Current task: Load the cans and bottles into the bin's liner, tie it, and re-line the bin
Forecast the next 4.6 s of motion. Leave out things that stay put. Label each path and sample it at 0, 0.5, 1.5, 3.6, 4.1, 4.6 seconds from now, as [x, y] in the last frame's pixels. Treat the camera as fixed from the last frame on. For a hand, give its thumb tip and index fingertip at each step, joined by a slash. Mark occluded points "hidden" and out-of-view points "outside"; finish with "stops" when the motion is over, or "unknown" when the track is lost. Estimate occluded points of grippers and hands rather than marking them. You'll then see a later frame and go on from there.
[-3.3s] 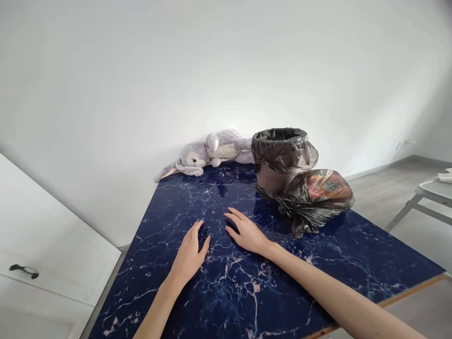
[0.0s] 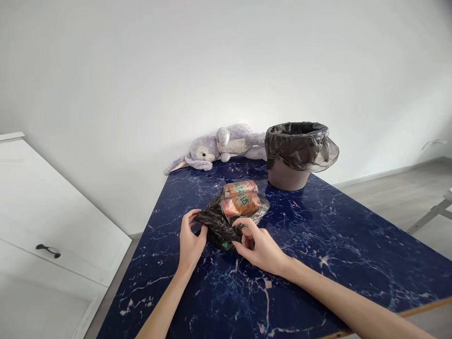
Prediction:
black plastic bag: [230, 216] [235, 218] [218, 232] [242, 244] [241, 248] [233, 259]
orange soda can: [242, 204] [242, 204] [242, 204] [276, 250] [195, 274] [115, 298]
left hand: [206, 221]/[200, 212] [207, 217]/[209, 213] [183, 214]/[182, 206] [267, 267]/[257, 241] unknown
right hand: [236, 244]/[233, 227] [229, 255]/[233, 247] [240, 267]/[235, 256] [279, 192]/[275, 195] [279, 194]/[275, 197] [277, 197]/[275, 201]

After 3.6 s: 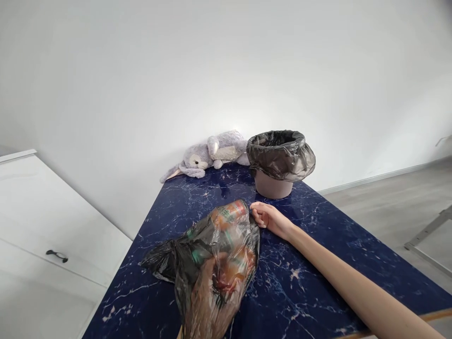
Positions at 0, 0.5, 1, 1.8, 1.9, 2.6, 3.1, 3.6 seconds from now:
black plastic bag: [206, 262] [207, 265] [201, 274] [207, 275] [208, 276] stops
orange soda can: [232, 270] [161, 291] [89, 312] [119, 290] [120, 293] [118, 301] stops
right hand: [253, 207]/[252, 209] [252, 209]/[252, 211] [251, 212]/[251, 215] [249, 214]/[251, 219] stops

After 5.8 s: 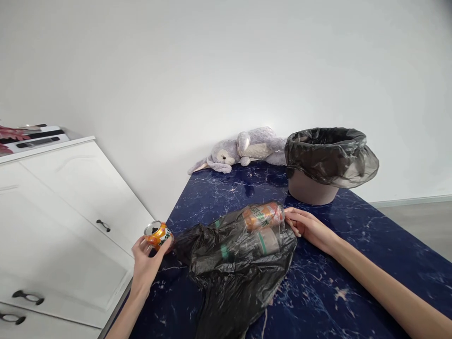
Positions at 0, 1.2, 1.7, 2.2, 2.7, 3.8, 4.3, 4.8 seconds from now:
black plastic bag: [234, 264] [236, 263] [241, 259] [239, 260] [241, 259] [241, 257] [242, 259] [244, 255]
orange soda can: [159, 237] [168, 232] stops
orange soda can: [263, 217] [263, 217] [267, 212] [244, 231] [163, 284] [151, 256] [153, 251] [153, 251]
left hand: [168, 239]/[147, 236] [226, 261]/[239, 241] [266, 219]/[260, 199] [246, 247]/[239, 217] [164, 293]/[155, 263] [159, 250]/[142, 217] [176, 279]/[186, 271] [230, 269]/[234, 236]
right hand: [285, 211]/[286, 219] [285, 211]/[284, 217] [285, 209]/[286, 216] [273, 237]/[268, 225] [276, 221]/[275, 214] [276, 222]/[274, 216] stops

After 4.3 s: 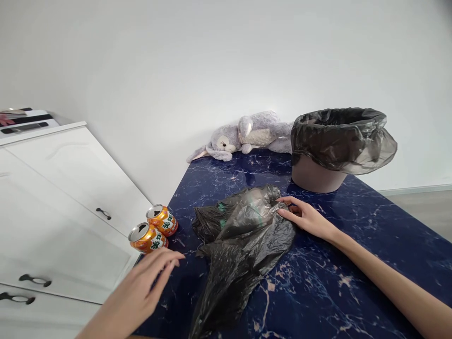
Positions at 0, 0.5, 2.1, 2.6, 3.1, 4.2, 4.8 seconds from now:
black plastic bag: [242, 247] [243, 243] [246, 230] [245, 230] [246, 230] [246, 221] [247, 222]
left hand: [172, 268]/[183, 260] [229, 257]/[234, 224] unknown
right hand: [278, 211]/[275, 203] [278, 210]/[272, 204] [300, 189]/[301, 197] [299, 189]/[301, 197] [300, 190]/[302, 197] [300, 187]/[298, 195] [300, 187]/[297, 195]

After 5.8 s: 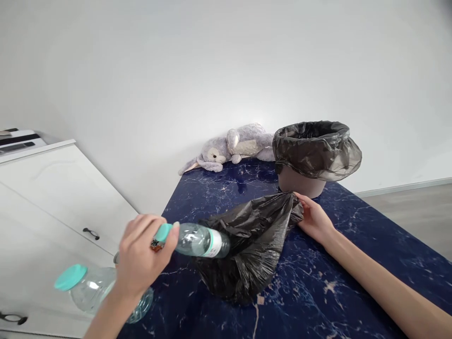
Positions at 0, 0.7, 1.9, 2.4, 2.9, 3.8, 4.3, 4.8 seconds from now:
black plastic bag: [249, 243] [251, 244] [250, 246] [255, 244] [250, 277] [250, 272] [259, 276] [256, 264]
clear bottle with teal cap: [196, 240] [162, 236] [157, 234] stops
left hand: [175, 225]/[171, 233] [160, 211]/[142, 225] [231, 270]/[238, 255] [243, 253]/[251, 242] [202, 285]/[216, 269] [242, 293]/[242, 252] [244, 333]/[259, 305] [201, 280]/[214, 275]
right hand: [293, 195]/[294, 195] [298, 195]/[296, 196] [278, 232]/[275, 217] [268, 261]/[272, 268] [304, 317]/[287, 299] [267, 257]/[263, 230] [279, 254]/[278, 226] [331, 313]/[310, 270]

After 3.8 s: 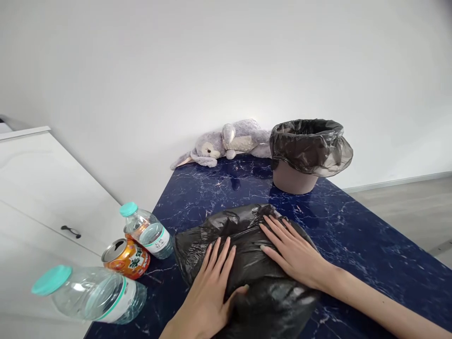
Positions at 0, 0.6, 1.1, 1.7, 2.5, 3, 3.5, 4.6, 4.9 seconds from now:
black plastic bag: [247, 266] [256, 269] [254, 257] [252, 258] [253, 247] [249, 246] [249, 240] [319, 255] [311, 248]
left hand: [239, 286]/[239, 246] [241, 325]/[257, 297] [199, 275]/[211, 269] [272, 256]/[269, 224] [235, 237]/[236, 216] [210, 220]/[213, 211] [194, 214]/[204, 210] [305, 275]/[312, 244] [302, 266]/[305, 228]
right hand: [263, 250]/[258, 224] [274, 247]/[273, 220] [325, 299]/[304, 260] [275, 252]/[265, 226] [277, 242]/[269, 222] [265, 248]/[258, 235] [226, 267]/[225, 271] [354, 245]/[368, 217] [294, 253]/[288, 226]

